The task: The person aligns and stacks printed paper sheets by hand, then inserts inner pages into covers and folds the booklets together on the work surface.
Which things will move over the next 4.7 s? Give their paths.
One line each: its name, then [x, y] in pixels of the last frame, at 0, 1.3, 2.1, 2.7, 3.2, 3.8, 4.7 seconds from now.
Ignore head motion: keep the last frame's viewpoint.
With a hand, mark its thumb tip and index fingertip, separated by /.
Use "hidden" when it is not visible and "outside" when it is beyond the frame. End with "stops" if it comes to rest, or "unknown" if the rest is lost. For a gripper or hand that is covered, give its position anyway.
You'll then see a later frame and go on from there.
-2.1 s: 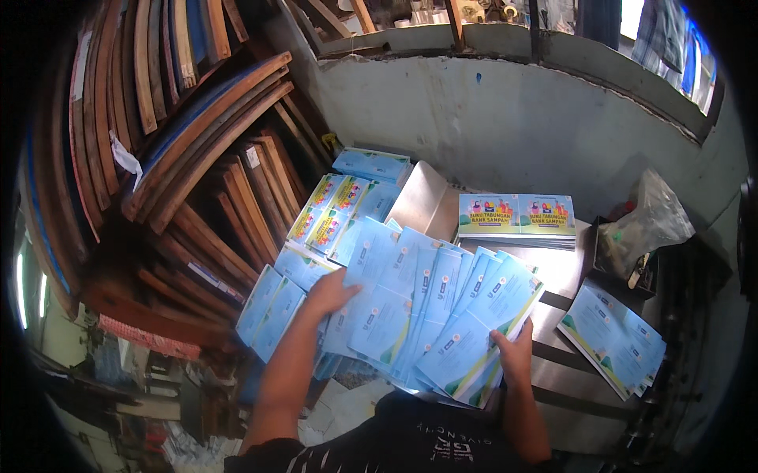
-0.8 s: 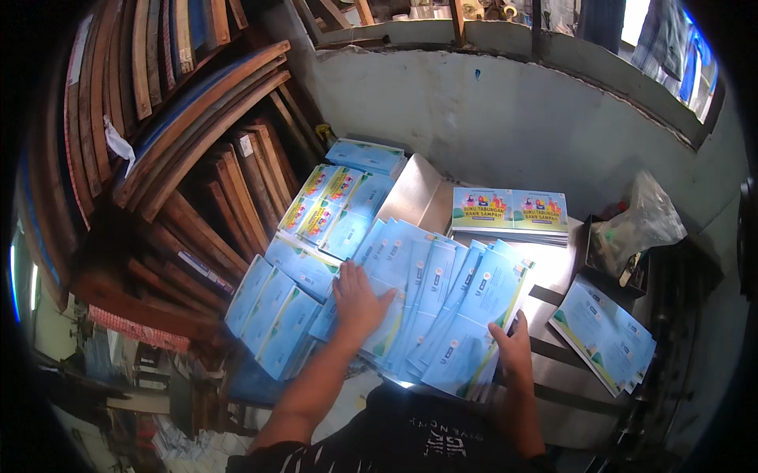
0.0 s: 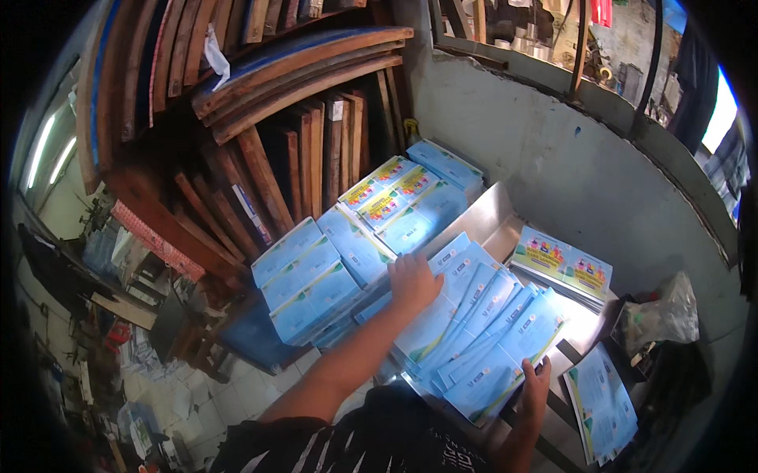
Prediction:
thick stack of blue booklets: [468, 325] [492, 332] [485, 341] [489, 338] [492, 346] [487, 346] [496, 342]
left hand: [440, 279]/[420, 258] [498, 271]/[490, 280] [458, 305]/[440, 277] [454, 257]/[446, 246] [450, 307]/[431, 292] [509, 299]/[499, 293] [488, 345]/[492, 318]
right hand: [525, 361]/[540, 351] [527, 362]/[534, 353] [534, 362]/[533, 353] [536, 369]/[542, 358] [530, 369]/[542, 354] [552, 364]/[543, 352] [504, 361]/[530, 342]

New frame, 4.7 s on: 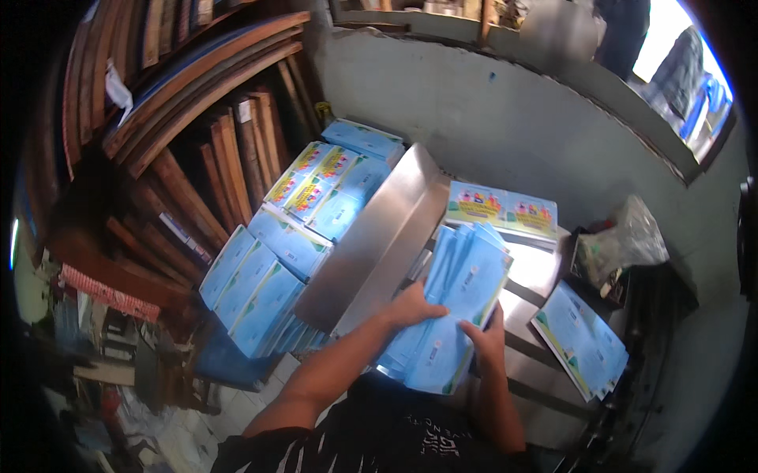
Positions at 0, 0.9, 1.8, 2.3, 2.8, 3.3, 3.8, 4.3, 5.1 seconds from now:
thick stack of blue booklets: [452, 307] [516, 318] [453, 383] [453, 373] [452, 377] [449, 379] [445, 366] stops
left hand: [444, 313]/[442, 284] [460, 364]/[450, 293] [386, 326]/[407, 306] [359, 328]/[383, 306] [376, 347]/[387, 313] [356, 330]/[384, 316] [375, 377]/[380, 341] stops
right hand: [465, 325]/[489, 300] [494, 365]/[501, 349] [556, 402]/[530, 367] [541, 412]/[534, 371] [518, 419]/[531, 377] [504, 432]/[528, 385] [476, 418]/[529, 374] [475, 412]/[523, 372] [477, 415]/[522, 372]

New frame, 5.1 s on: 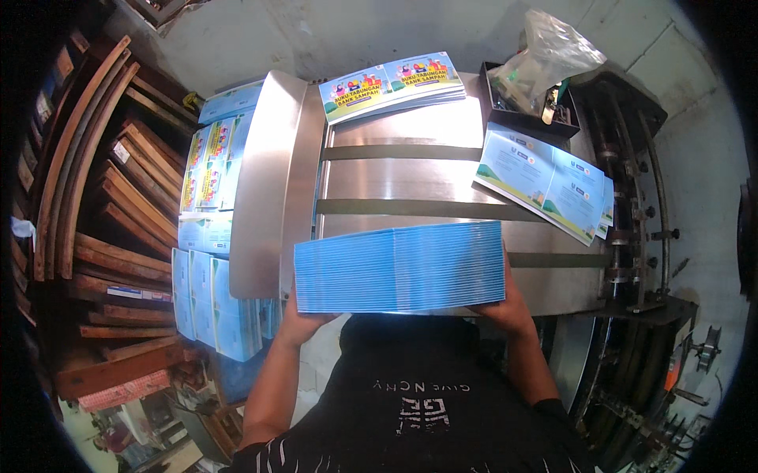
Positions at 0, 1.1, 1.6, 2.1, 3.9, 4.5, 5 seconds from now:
thick stack of blue booklets: [399, 267] [412, 276] [419, 274] [414, 271] [427, 270] stops
thin stack of blue booklets: [545, 183] [545, 183] [545, 183] [545, 183] [551, 194] [390, 51] [397, 78]
left hand: [340, 313]/[321, 271] [356, 275]/[346, 247] [371, 276]/[352, 255] [369, 275]/[353, 247] [413, 296]/[421, 246] [419, 297]/[431, 247] [417, 301]/[431, 251]
right hand: [464, 309]/[495, 238] [477, 294]/[496, 258] [411, 243]/[423, 238] [431, 280]/[440, 227] [572, 210]/[571, 199] [402, 50]/[401, 45] [418, 110]/[407, 78]

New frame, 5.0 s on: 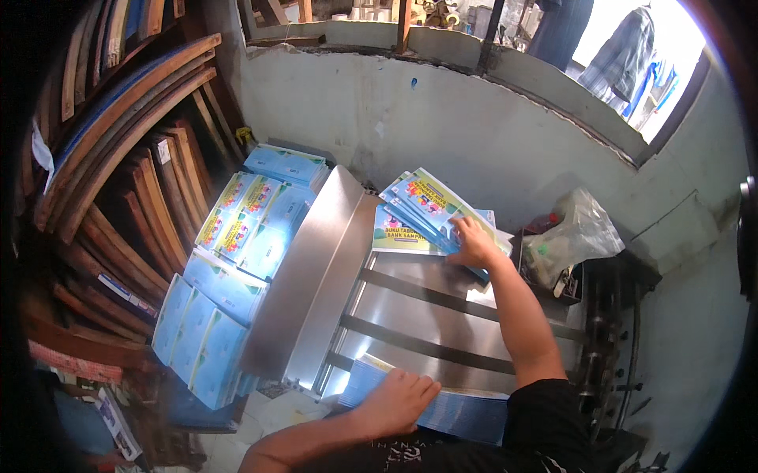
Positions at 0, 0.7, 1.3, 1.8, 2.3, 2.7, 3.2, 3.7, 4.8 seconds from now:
thick stack of blue booklets: [426, 402] [416, 393] [409, 392] [419, 404] [416, 407] [409, 415] [403, 410] [407, 399] outside
left hand: [410, 421]/[434, 387] [417, 410]/[427, 384] [351, 391]/[362, 361] [368, 416]/[346, 355] [360, 392]/[350, 360] [355, 391]/[348, 373] [349, 397]/[346, 369] [339, 399]/[338, 382] outside/[462, 452]
right hand: [452, 256]/[452, 222] [454, 425]/[464, 387] [456, 425]/[464, 393] [470, 440]/[501, 391] [464, 433]/[500, 396] [460, 439]/[496, 401] [454, 435]/[491, 400] [452, 430]/[486, 401] outside

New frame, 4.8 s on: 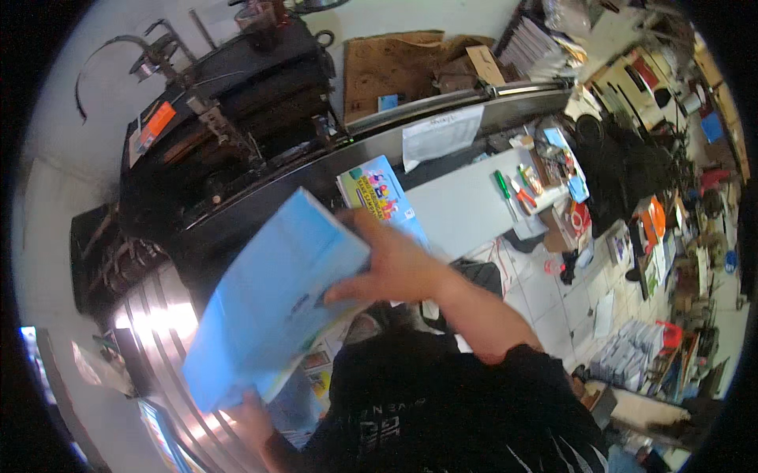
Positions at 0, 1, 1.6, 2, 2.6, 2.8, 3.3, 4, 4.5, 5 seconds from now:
thick stack of blue booklets: [275, 302] [394, 279] [479, 244] [470, 227] [470, 216] [475, 207] [479, 212] stops
left hand: [252, 380]/[231, 372] [317, 315]/[297, 284] [455, 277]/[424, 253] [454, 251]/[433, 251] [444, 240]/[425, 245] [456, 242]/[423, 251] [455, 368]/[458, 369] [425, 340]/[428, 344] [431, 292]/[426, 291] [488, 231]/[481, 215]
right hand: [331, 303]/[335, 224] [479, 310]/[525, 247] [525, 231]/[518, 216] [497, 209]/[486, 200] [500, 198]/[510, 178] [484, 228]/[479, 197] [501, 237]/[482, 210] [496, 235]/[479, 208] [493, 227]/[478, 200] [487, 192]/[471, 181]

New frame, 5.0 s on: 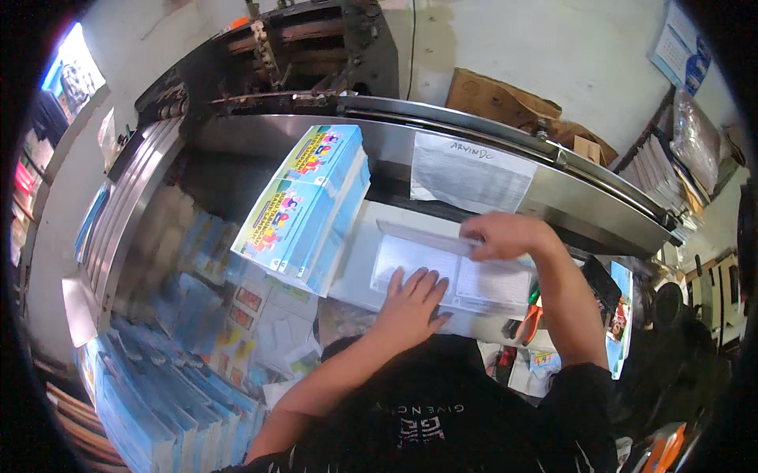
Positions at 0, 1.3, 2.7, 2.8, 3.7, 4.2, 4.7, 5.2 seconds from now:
blue booklet with white pages: [456, 254] [463, 248] [416, 121] stops
blue booklet with white pages: hidden hidden [434, 254] [418, 249] [295, 112] stops
blue booklet with white pages: hidden hidden hidden hidden [448, 271] [453, 276] [460, 97] [450, 134]
left hand: [442, 315]/[445, 284] [444, 317]/[447, 285] [370, 268]/[381, 249] [373, 268]/[382, 248] [377, 271]/[377, 257] [376, 270]/[379, 259] [383, 270]/[383, 258] [384, 268]/[384, 256]
right hand: [471, 258]/[464, 236] [485, 210]/[481, 200] [483, 323]/[470, 292] [493, 307]/[484, 281] [462, 207]/[458, 188] [468, 326]/[459, 287] [528, 85]/[512, 67] [473, 243]/[467, 224]

